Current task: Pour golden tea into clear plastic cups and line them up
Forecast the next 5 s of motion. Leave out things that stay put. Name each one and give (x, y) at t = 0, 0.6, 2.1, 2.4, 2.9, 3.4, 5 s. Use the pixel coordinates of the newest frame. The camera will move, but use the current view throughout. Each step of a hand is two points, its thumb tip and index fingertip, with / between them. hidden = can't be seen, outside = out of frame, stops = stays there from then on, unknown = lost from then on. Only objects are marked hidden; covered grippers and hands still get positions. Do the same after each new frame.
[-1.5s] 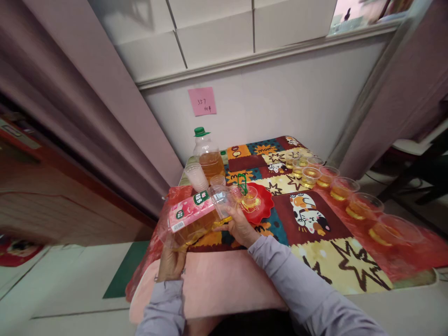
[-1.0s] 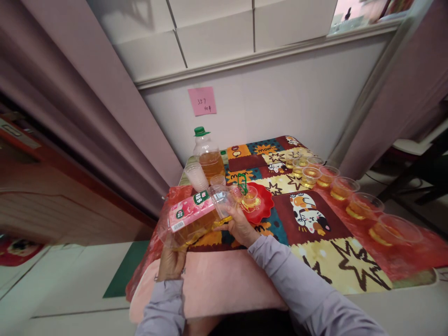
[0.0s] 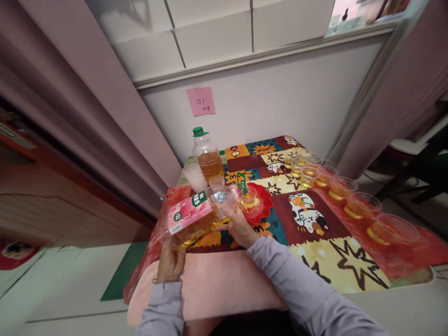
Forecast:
tea bottle with pink label: (198, 215) (194, 220) (192, 214) (189, 217) (185, 216) (186, 216) (191, 216)
small clear plastic cup: (248, 197) (248, 197) (246, 199) (245, 199) (277, 181) (319, 185) (317, 190)
left hand: (173, 227)/(176, 217) (153, 237)/(161, 221) (192, 235)/(171, 208) (190, 235)/(170, 208) (185, 232)/(166, 208) (187, 231)/(168, 207) (189, 236)/(169, 211)
right hand: (222, 209)/(225, 193) (211, 221)/(223, 194) (248, 202)/(250, 189) (245, 199)/(249, 188) (270, 182)/(282, 166) (313, 187)/(324, 173) unknown

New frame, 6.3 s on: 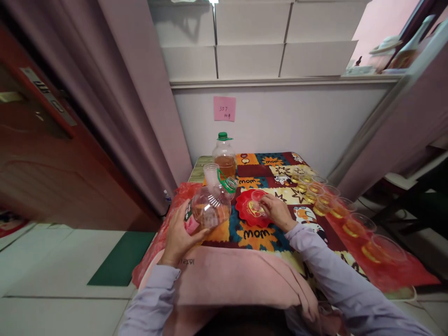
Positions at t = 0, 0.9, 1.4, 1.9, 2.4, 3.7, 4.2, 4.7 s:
tea bottle with pink label: (207, 207) (212, 206) (220, 204) (212, 212) (214, 212) (206, 210) stops
left hand: (207, 225)/(189, 201) (211, 223)/(195, 198) (214, 223)/(200, 197) (169, 217)/(175, 213) (185, 217)/(188, 213) (193, 220)/(186, 208) (188, 219)/(184, 207) (186, 221)/(182, 207)
right hand: (261, 204)/(258, 206) (255, 204)/(263, 189) (229, 210)/(232, 190) (230, 215)/(236, 191) (230, 217)/(237, 192) (233, 212)/(241, 189) (237, 210)/(239, 191) (237, 208)/(239, 192)

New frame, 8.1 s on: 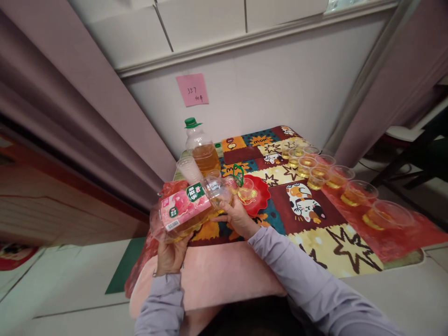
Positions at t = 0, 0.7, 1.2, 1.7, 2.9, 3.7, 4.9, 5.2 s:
left hand: (168, 228)/(170, 213) (169, 227)/(171, 215) (169, 227)/(170, 213) (168, 226)/(170, 213) (169, 225)/(173, 213) (171, 226)/(173, 214) (171, 221)/(178, 208) (158, 223)/(174, 210)
right hand: (218, 202)/(222, 189) (218, 202)/(222, 190) (219, 202)/(222, 189) (219, 203)/(222, 188) (219, 202)/(222, 189) (219, 202)/(223, 188) (206, 211)/(220, 181) (196, 217)/(217, 183)

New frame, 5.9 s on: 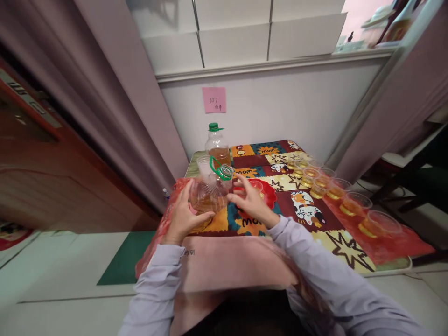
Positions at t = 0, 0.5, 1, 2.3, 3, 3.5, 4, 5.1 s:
small clear plastic cup: (257, 189) (252, 191) (266, 180) (333, 197) (333, 201) stops
right hand: (227, 195)/(233, 176) (248, 192)/(256, 183) (261, 184)/(267, 175) (323, 196)/(337, 194) (249, 180)/(248, 179) unknown

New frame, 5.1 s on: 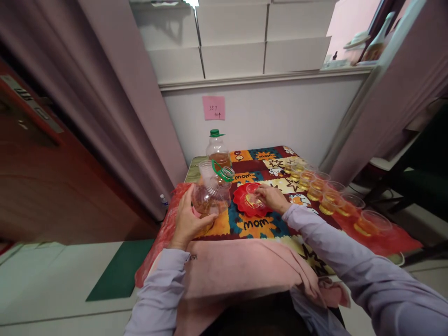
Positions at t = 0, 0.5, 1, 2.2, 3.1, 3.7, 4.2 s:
left hand: (214, 212)/(194, 184) (213, 211)/(194, 185) (214, 211)/(195, 184) (181, 214)/(184, 212) unknown
right hand: (258, 196)/(254, 196) (266, 202)/(270, 201) (269, 200)/(271, 198) (226, 208)/(230, 182) (227, 202)/(234, 178) (227, 201)/(234, 180) (229, 199)/(233, 182)

